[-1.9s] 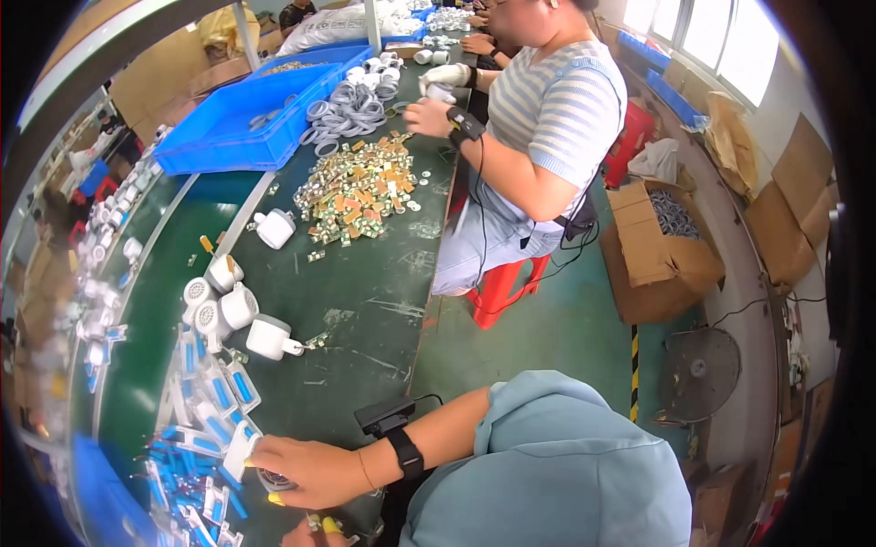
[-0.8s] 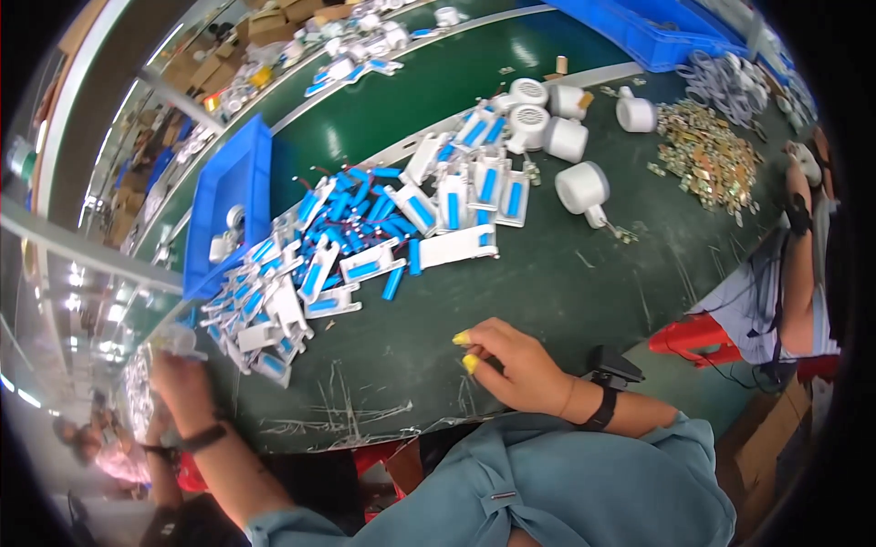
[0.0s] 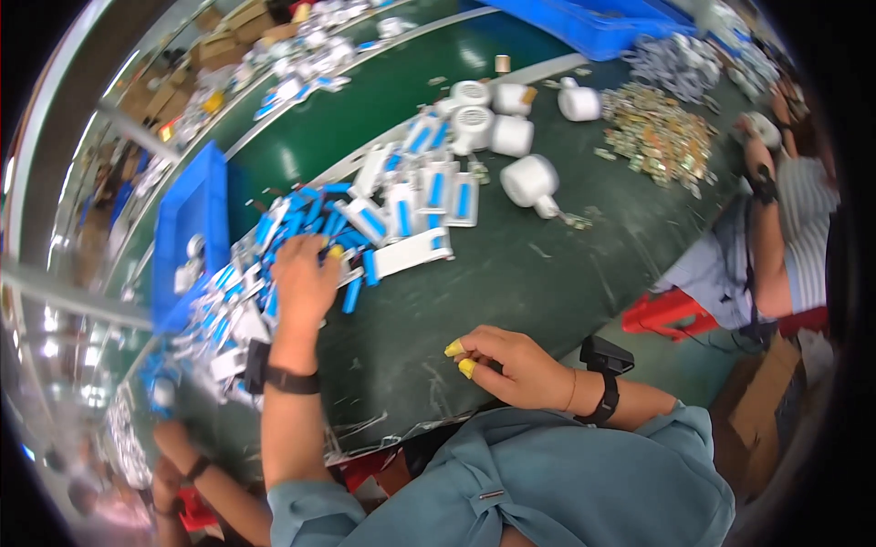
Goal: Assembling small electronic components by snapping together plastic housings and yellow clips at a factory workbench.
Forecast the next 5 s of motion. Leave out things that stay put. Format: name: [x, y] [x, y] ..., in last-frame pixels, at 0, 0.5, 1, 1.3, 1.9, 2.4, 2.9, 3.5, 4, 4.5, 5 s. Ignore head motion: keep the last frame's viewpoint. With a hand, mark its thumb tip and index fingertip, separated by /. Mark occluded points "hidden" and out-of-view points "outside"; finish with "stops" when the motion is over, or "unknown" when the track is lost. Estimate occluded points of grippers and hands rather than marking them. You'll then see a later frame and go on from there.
white mini fan head with circuit board: [528, 181] [537, 181] [443, 275] [398, 287] [399, 283] [424, 294] [425, 300] [424, 303] [428, 293] stops
white handle shell with blue battery: hidden hidden hidden hidden hidden [403, 382] [402, 395] [404, 394] [404, 397] [393, 387] [381, 385]
left hand: [329, 259]/[323, 244] [232, 309]/[245, 287] [333, 365]/[336, 352] [372, 361]/[374, 341] [377, 371]/[373, 353] [386, 374]/[388, 361] [396, 384]/[398, 369] [395, 387]/[400, 371] [412, 387]/[409, 370] [395, 383]/[399, 364] [407, 371]/[401, 355]
right hand: [475, 364]/[459, 349] [569, 237]/[573, 224] [417, 335]/[414, 348] [385, 345]/[386, 357] [390, 347]/[385, 354] [419, 363]/[411, 369] [434, 371]/[425, 373] [437, 373]/[428, 374] [435, 372]/[432, 363] [427, 378]/[430, 366] [423, 379]/[423, 365]

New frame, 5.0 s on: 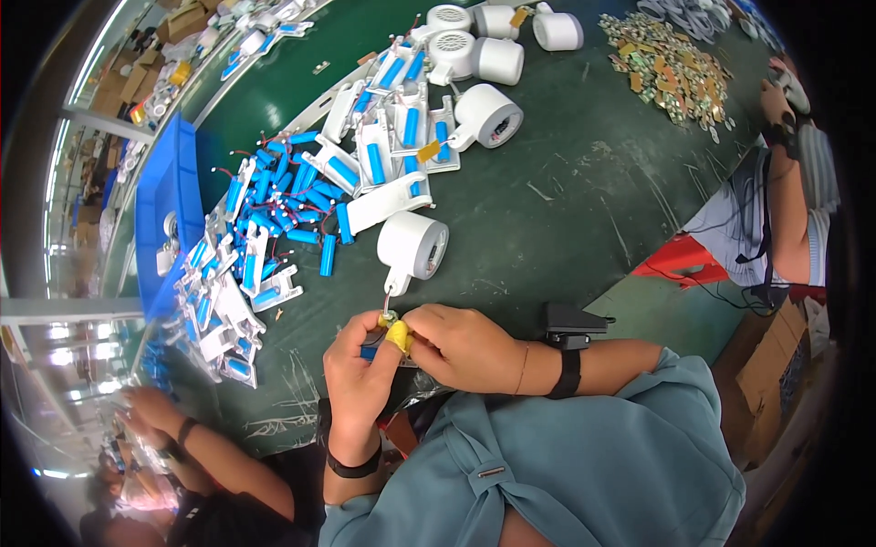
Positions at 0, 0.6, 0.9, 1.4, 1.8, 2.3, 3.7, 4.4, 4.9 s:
white mini fan head with circuit board: [412, 246] [411, 252] [400, 265] [293, 366] [161, 404] [165, 400] hidden hidden hidden
white mini fan head with circuit board: [487, 116] [487, 116] [487, 116] [487, 116] [487, 116] [487, 116] [502, 150] [458, 253] [456, 256]
white handle shell with blue battery: [371, 351] [372, 358] [370, 362] [301, 392] [241, 396] [185, 397] hidden hidden hidden
white handle shell with blue battery: [275, 290] [275, 290] [275, 290] [275, 290] [275, 290] [280, 288] [353, 380] [415, 366] [407, 369]
left hand: [397, 336]/[390, 318] [378, 341]/[374, 325] [360, 348]/[356, 335] [263, 391]/[277, 365] [159, 398]/[153, 387] [278, 317]/[268, 293] [336, 361]/[338, 348] [411, 346]/[407, 329] [405, 349]/[410, 334]
right hand: [414, 345]/[413, 330] [414, 345]/[414, 331] [419, 332]/[420, 323] [442, 326]/[434, 318] [442, 324]/[431, 315] [441, 324]/[432, 314] [515, 225]/[504, 230] [440, 331]/[427, 333] [443, 335]/[433, 342]

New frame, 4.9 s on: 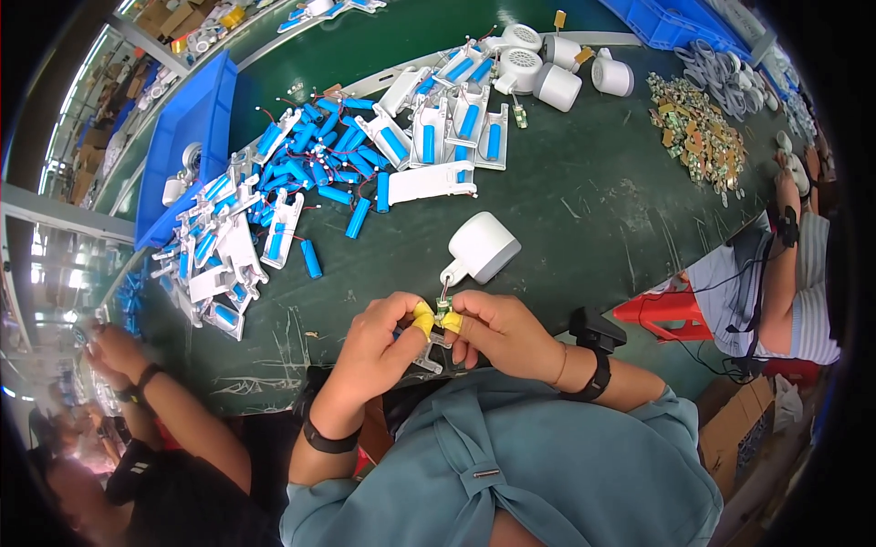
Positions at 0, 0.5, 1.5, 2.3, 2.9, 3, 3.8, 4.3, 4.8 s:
white mini fan head with circuit board: [483, 248] [487, 246] [490, 243] [484, 245] [478, 245] [480, 245] [164, 325] [144, 332] [144, 332]
white handle shell with blue battery: [413, 347] [417, 345] [400, 313] [394, 324] [368, 304] [361, 300] [159, 367] [168, 337] [168, 337]
left hand: [414, 328]/[422, 313] [426, 327]/[428, 307] [433, 320]/[431, 297] [412, 320]/[414, 300] [409, 319]/[412, 298] [414, 317]/[419, 298] [141, 341]/[153, 345] [243, 266]/[231, 247] [335, 297]/[337, 272]
right hand: [455, 321]/[443, 326] [456, 316]/[453, 311] [447, 325]/[450, 306] [435, 333]/[449, 321] [464, 322]/[464, 313] [467, 320]/[465, 312] [483, 320]/[477, 311] [483, 320]/[477, 311] [469, 328]/[466, 318]

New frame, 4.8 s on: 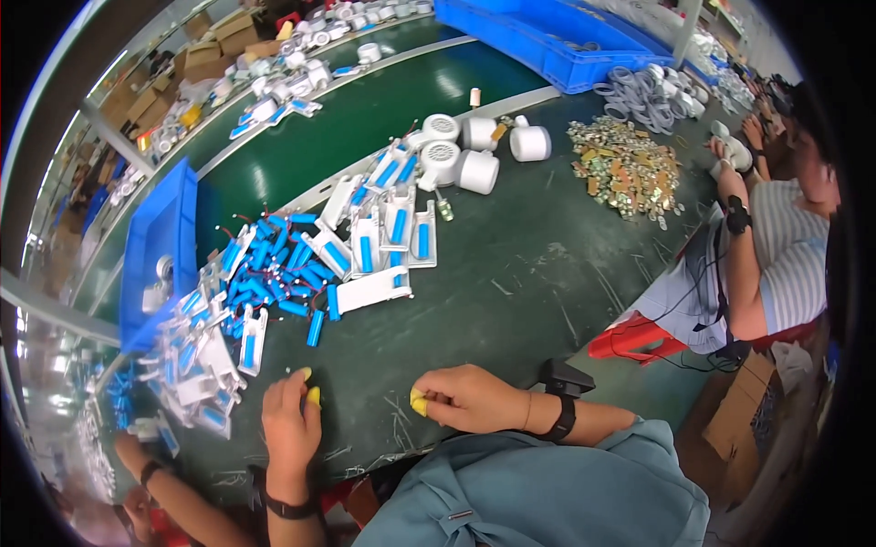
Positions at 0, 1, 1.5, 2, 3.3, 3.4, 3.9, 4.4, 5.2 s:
white mini fan head with circuit board: [476, 171] [476, 171] [477, 226] [419, 340] [412, 341] [413, 341] [417, 339] stops
white handle shell with blue battery: [252, 341] [262, 339] [298, 399] [318, 428] [381, 433] [380, 432] [382, 426] [388, 418] [390, 425]
left hand: [308, 395]/[306, 374] [262, 372]/[248, 348] [280, 398]/[270, 380] [304, 374]/[308, 366] [355, 411]/[365, 405] [357, 411]/[367, 405] [363, 418]/[365, 409] [383, 420]/[382, 405] [390, 418]/[388, 409]
right hand: [427, 409]/[424, 401] [512, 151]/[507, 141] [500, 264]/[497, 273] [399, 402]/[395, 408] [397, 410]/[392, 410] [397, 410]/[393, 409] [402, 414]/[398, 413] [417, 412]/[409, 408] [418, 409]/[407, 399]

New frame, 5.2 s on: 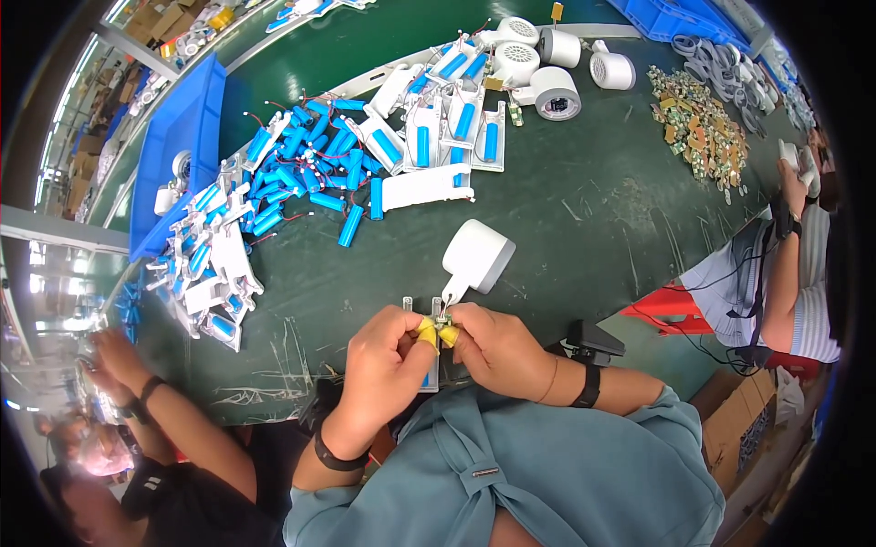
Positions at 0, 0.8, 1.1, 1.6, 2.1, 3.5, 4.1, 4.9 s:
white mini fan head with circuit board: [478, 256] [481, 249] [478, 249] [460, 259] [466, 260] [156, 313] stops
white mini fan head with circuit board: [554, 93] [554, 93] [554, 93] [554, 93] [554, 93] [554, 93] [557, 84] [566, 144]
white handle shell with blue battery: [423, 349] [421, 346] [420, 343] [407, 339] [411, 338] [169, 315] hidden hidden
white handle shell with blue battery: [426, 186] [426, 186] [426, 186] [426, 186] [426, 186] [426, 186] [413, 241] [396, 312]
left hand: [424, 341]/[425, 330] [421, 335]/[427, 306] [435, 333]/[430, 307] [394, 325]/[392, 306] [397, 324]/[394, 299] [250, 270]/[241, 250] [383, 259]/[398, 221] [384, 285]/[389, 266]
right hand: [457, 334]/[447, 321] [446, 339]/[447, 313] [442, 341]/[448, 311] [458, 334]/[469, 322] [464, 331]/[475, 323] [484, 322]/[480, 308] [535, 122]/[534, 90] [570, 207]/[552, 207]

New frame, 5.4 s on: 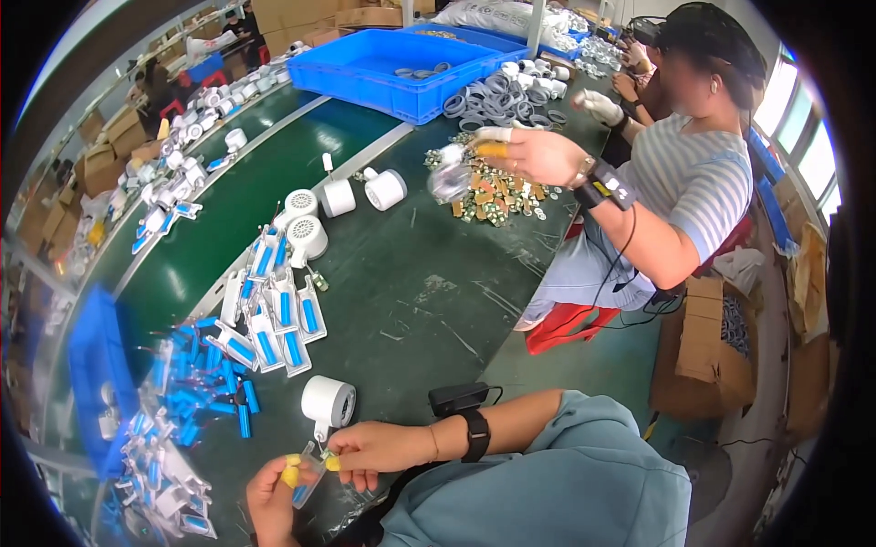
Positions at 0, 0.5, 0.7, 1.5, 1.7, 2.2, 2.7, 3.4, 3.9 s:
white handle shell with blue battery: [307, 477] [311, 481] [313, 483] [320, 489] [319, 490] [317, 488] [302, 485] hidden hidden
left hand: [289, 470]/[293, 461] [326, 478]/[324, 468] [328, 483]/[322, 473] [332, 485]/[325, 474] [332, 484]/[325, 474] [332, 478]/[326, 466] [336, 480]/[330, 468] [332, 472]/[323, 461] [327, 471]/[318, 461]
right hand: [332, 464]/[335, 468] [327, 468]/[337, 474] [331, 472]/[341, 478] [353, 470]/[352, 476] [353, 471]/[353, 477] [350, 470]/[353, 468] [348, 468]/[353, 464] [341, 479]/[350, 470] [339, 481]/[347, 470]

